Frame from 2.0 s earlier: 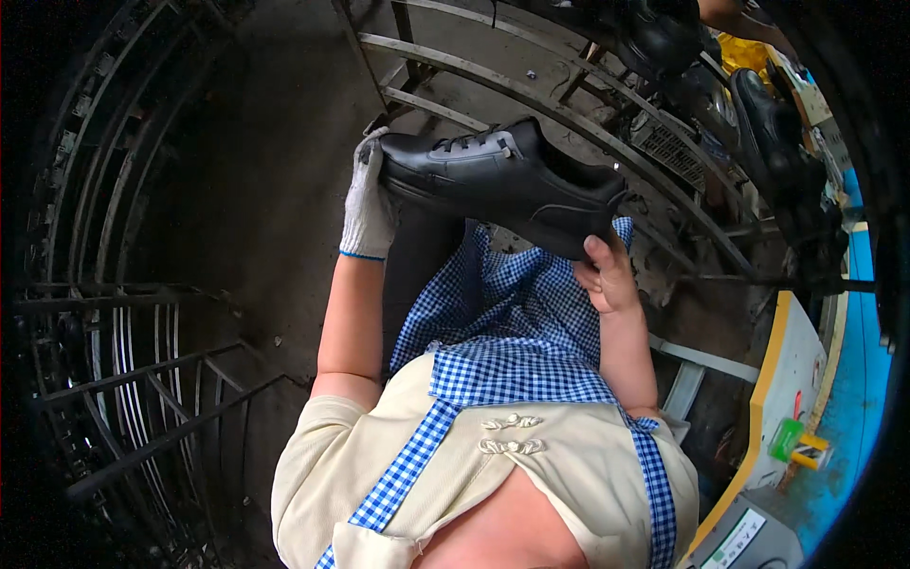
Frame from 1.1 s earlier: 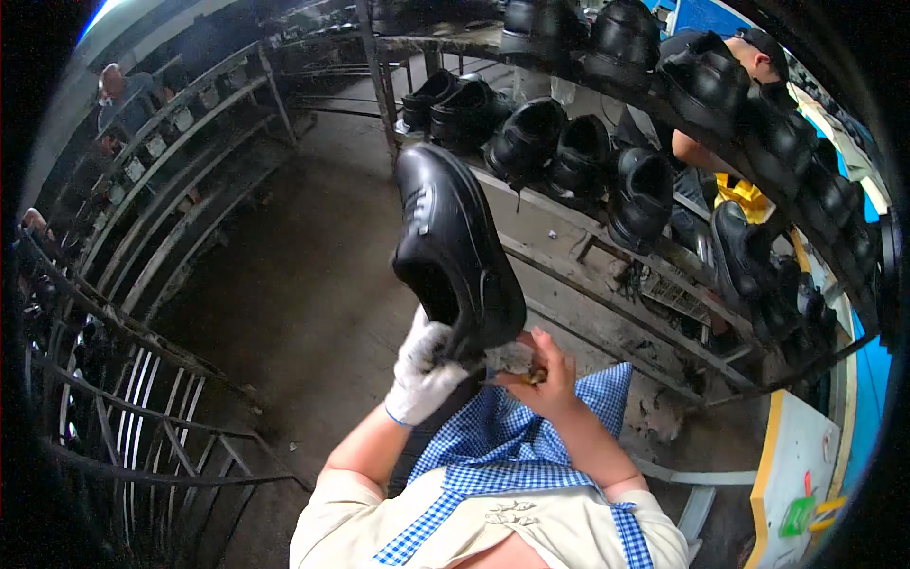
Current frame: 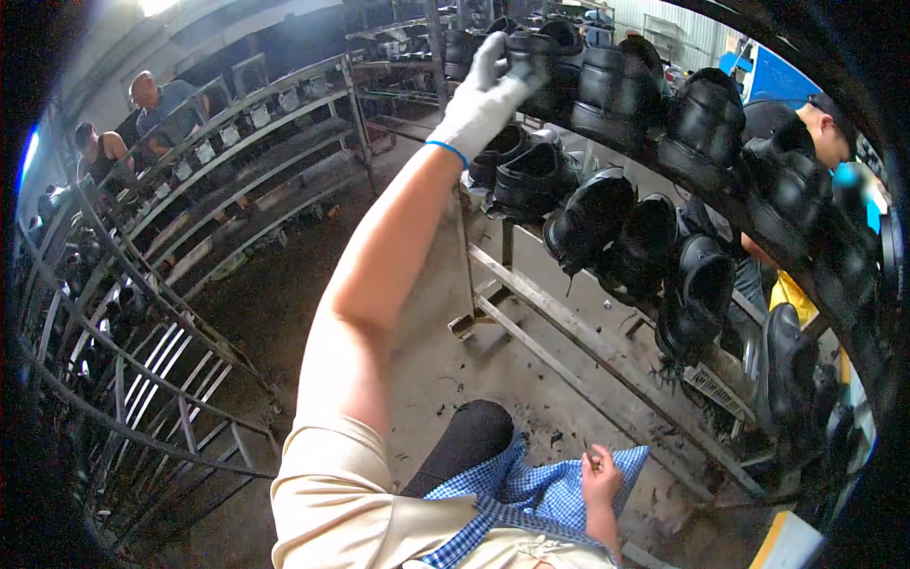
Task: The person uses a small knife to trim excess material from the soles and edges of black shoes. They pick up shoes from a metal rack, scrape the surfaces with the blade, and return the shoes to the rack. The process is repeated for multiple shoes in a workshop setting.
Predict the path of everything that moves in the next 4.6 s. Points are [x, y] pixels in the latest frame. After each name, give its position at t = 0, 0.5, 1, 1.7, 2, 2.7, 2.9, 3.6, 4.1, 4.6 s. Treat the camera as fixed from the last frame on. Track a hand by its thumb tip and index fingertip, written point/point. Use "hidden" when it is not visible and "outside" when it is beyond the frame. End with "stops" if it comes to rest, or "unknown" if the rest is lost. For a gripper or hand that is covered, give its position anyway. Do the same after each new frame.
black leather shoe: [465, 51] [491, 47] [438, 84] [497, 398] [488, 390] [545, 403] [532, 422] [516, 423] [512, 409] [504, 424]
small yellow-handled knife: [589, 452] [583, 453] [575, 437] [556, 402] [565, 405] hidden hidden hidden hidden [532, 455]
left hand: [522, 82]/[491, 37] [464, 52]/[475, 21] [415, 113]/[408, 96] [462, 385]/[482, 377] [509, 442]/[513, 427] [487, 414]/[479, 372] [504, 409]/[494, 359] [480, 361]/[471, 328] [465, 373]/[486, 361] [476, 377]/[486, 365]
right hand: [585, 458]/[595, 447] [581, 458]/[588, 454] [595, 452]/[594, 453] [526, 415]/[535, 387] [550, 426]/[546, 408] [570, 450]/[543, 431] [564, 451]/[535, 441] [545, 476]/[505, 489] [542, 469]/[519, 482] [518, 466]/[536, 461]

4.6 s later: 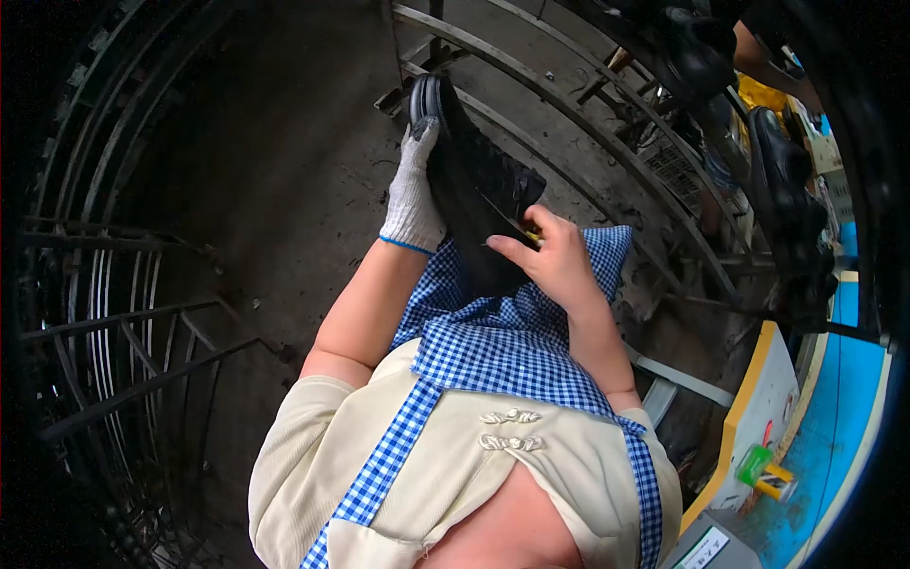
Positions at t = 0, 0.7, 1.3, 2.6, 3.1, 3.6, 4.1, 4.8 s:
black leather shoe: [473, 185] [487, 182] [493, 234] [505, 188] [470, 186] [468, 190] [456, 206] [455, 220]
small yellow-handled knife: [515, 225] [534, 173] [591, 138] [641, 209] [539, 203] [527, 205] [502, 211] [503, 249]
left hand: [429, 126]/[437, 114] [487, 210]/[460, 153] [457, 205]/[484, 208] [459, 164]/[474, 163] [476, 237]/[480, 199] [480, 248]/[495, 217] [488, 257]/[501, 241] [481, 262]/[495, 240]
right hand: [499, 241]/[520, 233] [535, 212]/[551, 177] [582, 154]/[573, 142] [593, 219]/[617, 193] [575, 227]/[538, 198] [540, 217]/[540, 189] [529, 224]/[534, 205] [545, 235]/[547, 224]

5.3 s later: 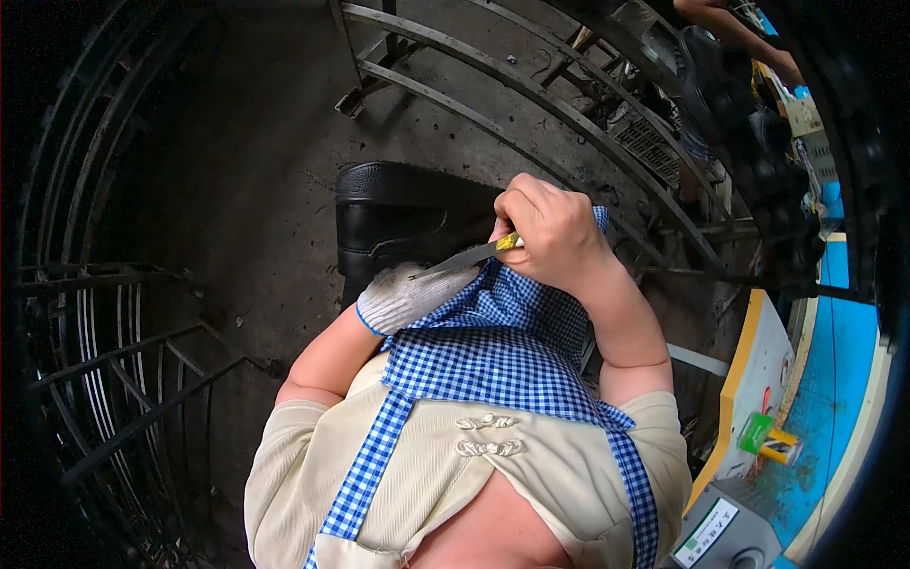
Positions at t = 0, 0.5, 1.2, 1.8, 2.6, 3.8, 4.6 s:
black leather shoe: [422, 218] [434, 214] [476, 201] [473, 170] [413, 144] [687, 75] [687, 75]
small yellow-handled knife: [475, 256] [509, 231] [584, 176] [635, 140] [593, 153] hidden [801, 280]
left hand: [458, 281]/[472, 263] [463, 266]/[457, 260] [411, 187]/[443, 181] [401, 290]/[344, 188] [314, 192]/[330, 175] [413, 4]/outside [437, 190]/[442, 169]
right hand: [502, 224]/[512, 215] [519, 206]/[540, 199] [541, 244]/[566, 170] [599, 143]/[590, 132] [571, 164]/[571, 135] [636, 241]/[615, 241] [793, 288]/[799, 288]

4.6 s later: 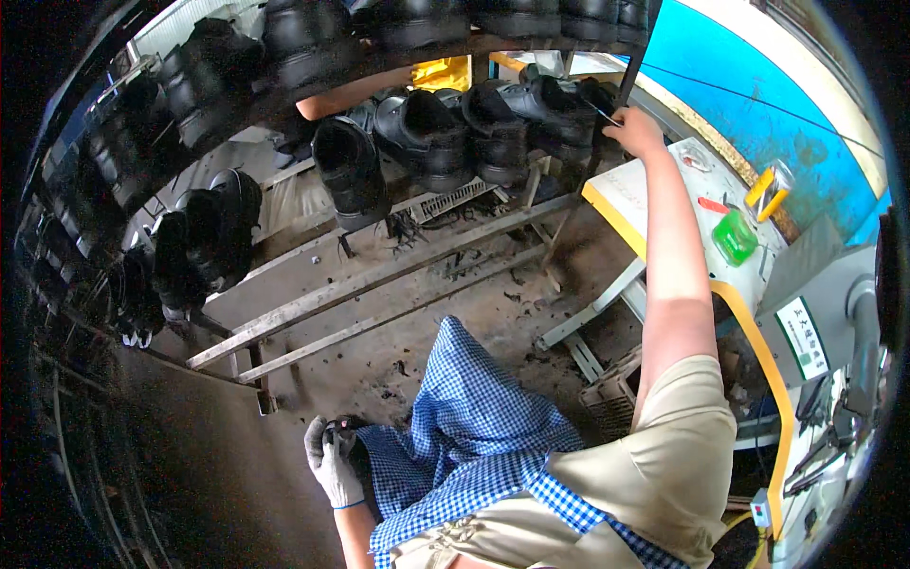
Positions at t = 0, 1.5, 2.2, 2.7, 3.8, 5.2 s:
black leather shoe: [555, 111] [443, 458] [459, 475] [456, 477] [461, 473] [423, 400]
small yellow-handled knife: [606, 115] [425, 476] [430, 485] [420, 480] [423, 484] hidden
left hand: [330, 434]/[320, 419] [408, 506]/[371, 465] [432, 510]/[396, 471] [424, 509]/[389, 472] [426, 510]/[390, 473] [380, 476]/[398, 459]
right hand: [609, 130]/[614, 120] [459, 474]/[436, 474] [462, 475]/[433, 483] [457, 467]/[426, 475] [461, 470]/[437, 481] [453, 470]/[444, 391]

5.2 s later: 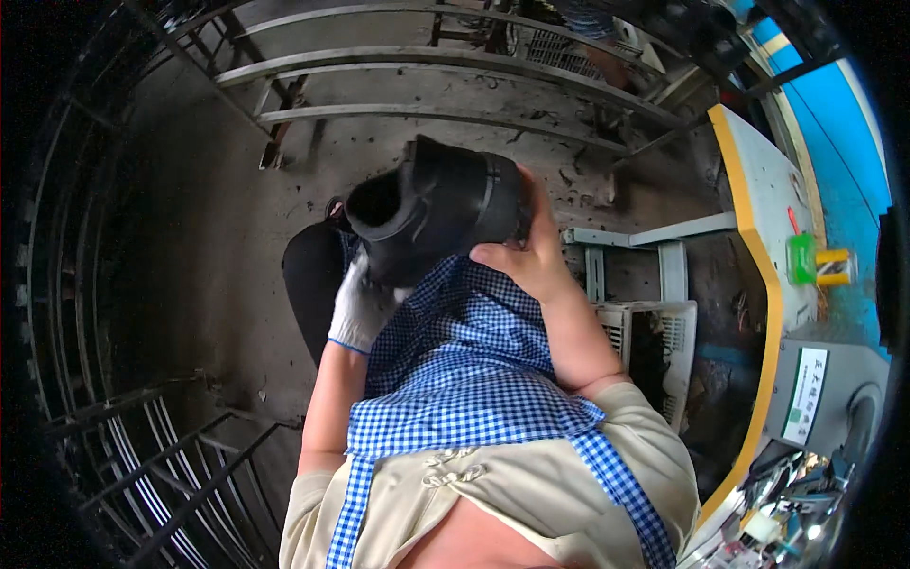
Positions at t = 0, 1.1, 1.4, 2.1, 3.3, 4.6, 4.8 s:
black leather shoe: [438, 211] [388, 243] [392, 246] [417, 235] [378, 241] [337, 301] [337, 295]
small yellow-handled knife: hidden [446, 232] hidden hidden [468, 195] [380, 280] [375, 267]
left hand: [357, 253]/[386, 245] [411, 276]/[413, 242] [415, 272]/[418, 255] [409, 230]/[409, 208] [388, 269]/[383, 261] [346, 299]/[358, 284] [339, 292]/[354, 278]
right hand: [464, 258]/[503, 166] [432, 253]/[419, 220] [429, 230]/[433, 223] [436, 267]/[439, 176] [421, 254]/[433, 160] [417, 279]/[387, 275] [417, 271]/[382, 266]

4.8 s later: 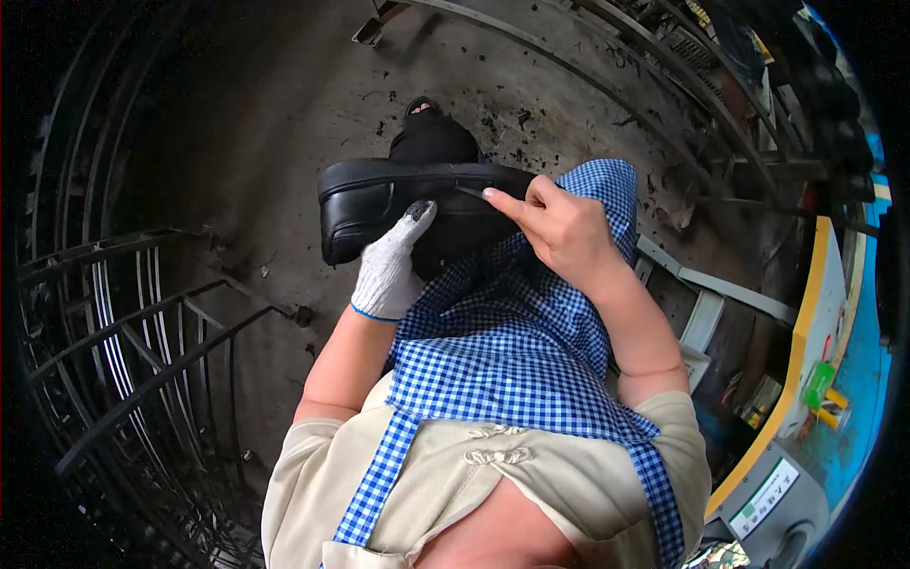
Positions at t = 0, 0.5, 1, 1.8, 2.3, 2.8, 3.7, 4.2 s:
small yellow-handled knife: [481, 193] [482, 184] [482, 177] [454, 210] [499, 188] [469, 201] [500, 209] [505, 198]
left hand: [429, 204]/[446, 193] [431, 199]/[448, 187] [435, 199]/[448, 186] [457, 266]/[457, 206] [469, 256]/[452, 196] [461, 245]/[456, 219] [456, 272]/[457, 211] [463, 264]/[456, 207]
right hand: [523, 218]/[492, 196] [520, 208]/[493, 185] [506, 201]/[499, 177] [487, 196]/[488, 191] [505, 204]/[502, 172] [493, 205]/[494, 193] [511, 212]/[510, 189] [536, 221]/[513, 198]

